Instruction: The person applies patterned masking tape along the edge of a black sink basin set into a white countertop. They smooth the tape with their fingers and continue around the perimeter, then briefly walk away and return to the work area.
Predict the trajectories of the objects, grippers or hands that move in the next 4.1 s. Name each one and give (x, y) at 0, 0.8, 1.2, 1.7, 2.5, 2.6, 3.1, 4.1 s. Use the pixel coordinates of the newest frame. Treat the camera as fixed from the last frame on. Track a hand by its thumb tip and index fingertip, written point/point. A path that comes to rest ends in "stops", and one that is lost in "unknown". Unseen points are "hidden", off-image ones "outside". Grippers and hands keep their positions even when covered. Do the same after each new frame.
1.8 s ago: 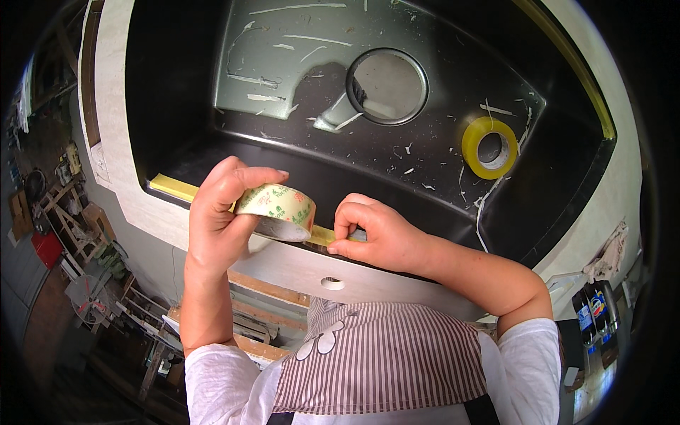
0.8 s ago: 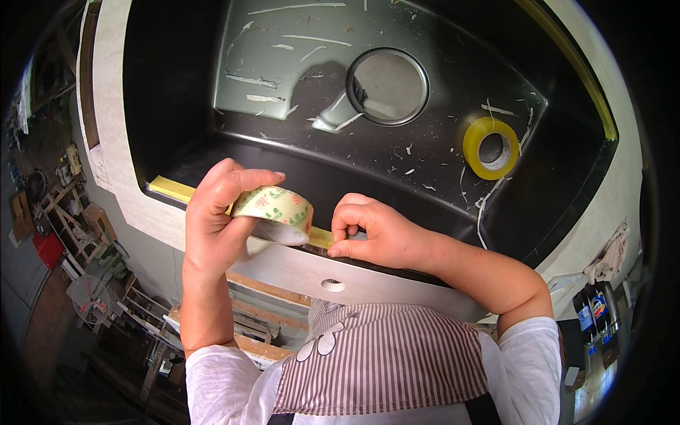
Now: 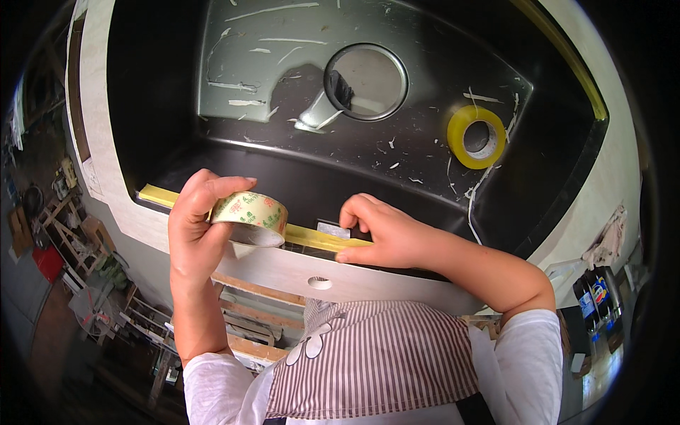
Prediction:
clear tape roll with green and red patterned core: (250, 219) (260, 209) (233, 197) (232, 199) (138, 112) (157, 55) (180, 97) (171, 113)
left hand: (224, 224)/(248, 184) (239, 204)/(240, 177) (212, 189)/(218, 154) (329, 282)/(334, 240) (255, 246)/(249, 201) (245, 245)/(240, 201) (236, 253)/(228, 215) (232, 253)/(224, 216)
right hand: (342, 260)/(350, 226) (306, 245)/(307, 220) (237, 205)/(234, 161) (216, 193)/(211, 168) (112, 83)/(129, 41) (126, 47)/(146, 16) (165, 74)/(164, 51) (159, 90)/(151, 72)

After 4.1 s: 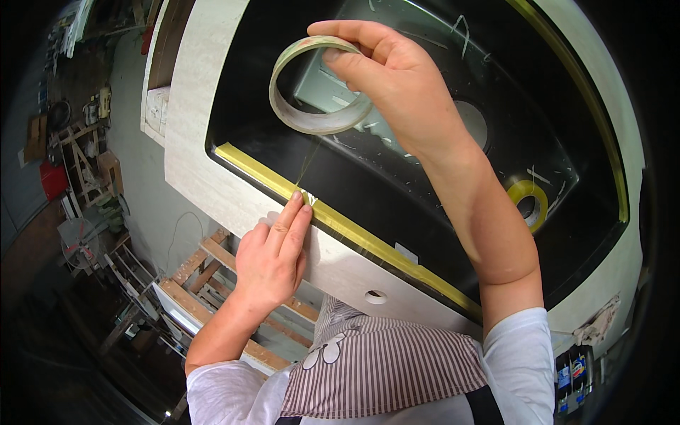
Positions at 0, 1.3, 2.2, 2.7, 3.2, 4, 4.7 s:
clear tape roll with green and red patterned core: (322, 85) (317, 110) (327, 116) (300, 83) (257, 100) (251, 104) (244, 105)
left hand: (293, 245)/(306, 206) (306, 267)/(324, 223) (308, 259)/(327, 221) (295, 250)/(308, 209) (218, 164)/(192, 131) (219, 122)/(210, 99) (206, 124)/(204, 103)
right hand: (328, 57)/(313, 33) (319, 93)/(311, 64) (331, 97)/(321, 64) (301, 52)/(290, 24) (262, 73)/(253, 50) (303, 198)/(303, 195) (301, 205)/(298, 196)

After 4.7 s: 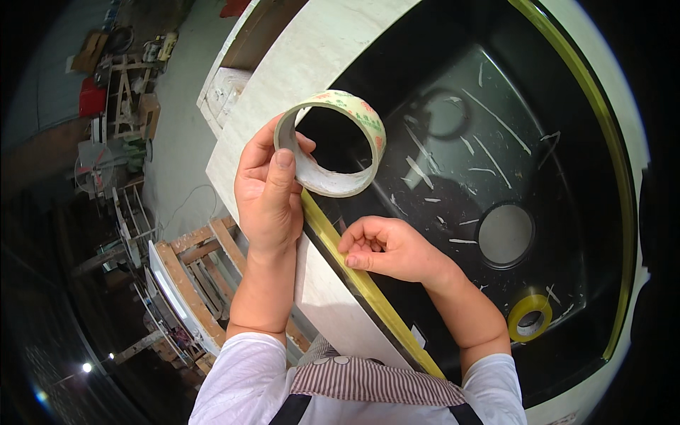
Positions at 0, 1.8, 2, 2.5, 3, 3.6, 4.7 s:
clear tape roll with green and red patterned core: (330, 143) hidden (336, 159) (334, 158) (331, 157) (334, 166) (314, 166)
right hand: (344, 263)/(342, 250) (331, 255)/(341, 249) (332, 255)/(341, 249) (330, 253)/(345, 232) (366, 306)/(377, 274) (318, 237)/(334, 214) (304, 221)/(309, 195)

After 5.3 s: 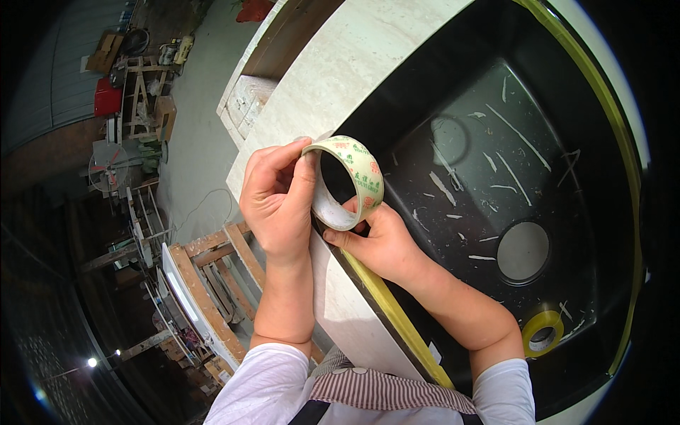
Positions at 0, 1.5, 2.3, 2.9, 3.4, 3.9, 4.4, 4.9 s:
clear tape roll with green and red patterned core: (341, 183) hidden (340, 182) (342, 185) (349, 186) (361, 179) (392, 199) (415, 184)
right hand: (325, 238)/(328, 220) (331, 246)/(342, 232) (328, 238)/(333, 222) (310, 231)/(326, 191) (311, 222)/(328, 192) (387, 194)/(365, 171) (426, 212)/(414, 180) (430, 201)/(424, 174)

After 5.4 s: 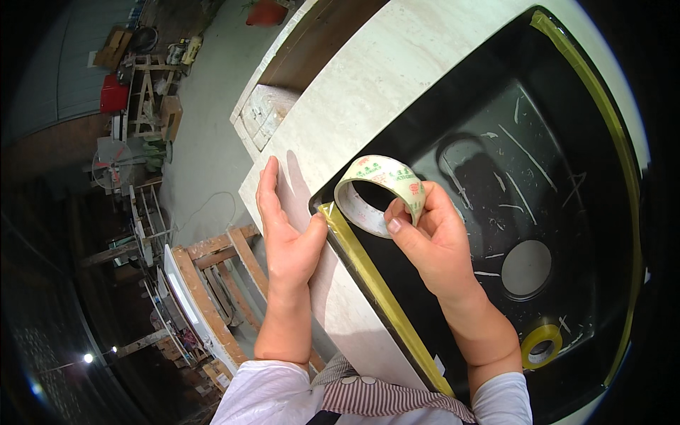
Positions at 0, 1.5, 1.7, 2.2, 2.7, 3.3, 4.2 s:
clear tape roll with green and red patterned core: (379, 198) (400, 177) (384, 181) (373, 181) (373, 186) (373, 190) (431, 160)
left hand: (315, 215)/(272, 161) (327, 230)/(286, 180) (320, 223)/(278, 174) (320, 230)/(274, 181) (322, 218)/(277, 176) (319, 212)/(279, 167) (318, 208)/(279, 163)
right hand: (390, 223)/(396, 203) (420, 200)/(428, 181) (401, 208)/(409, 186) (385, 212)/(388, 187) (382, 219)/(397, 202) (384, 224)/(390, 203) (424, 215)/(443, 197)

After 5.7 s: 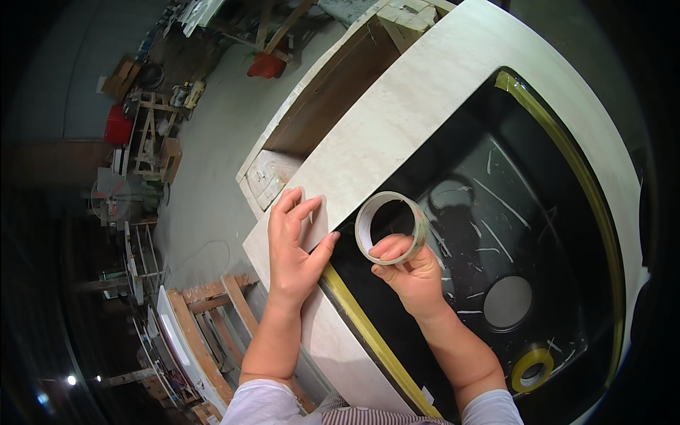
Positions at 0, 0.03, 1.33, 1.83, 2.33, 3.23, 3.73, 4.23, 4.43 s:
clear tape roll with green and red patterned core: (391, 228) (391, 228) (427, 194) (423, 192) (418, 197) (417, 193) (535, 212) (533, 181) (530, 171)
left hand: (332, 237)/(317, 200) (332, 235)/(318, 198) (329, 234)/(310, 186) (340, 231)/(320, 192) (338, 226)/(318, 190) (359, 186)/(359, 153) (363, 187)/(358, 154) (406, 174)/(421, 116) (416, 155)/(446, 113)
right hand: (372, 271)/(385, 260) (372, 272)/(385, 261) (401, 236)/(421, 226) (399, 226)/(412, 220) (391, 227)/(402, 224) (394, 228)/(406, 213) (558, 242)/(546, 237) (548, 211)/(541, 210) (541, 204)/(536, 203)

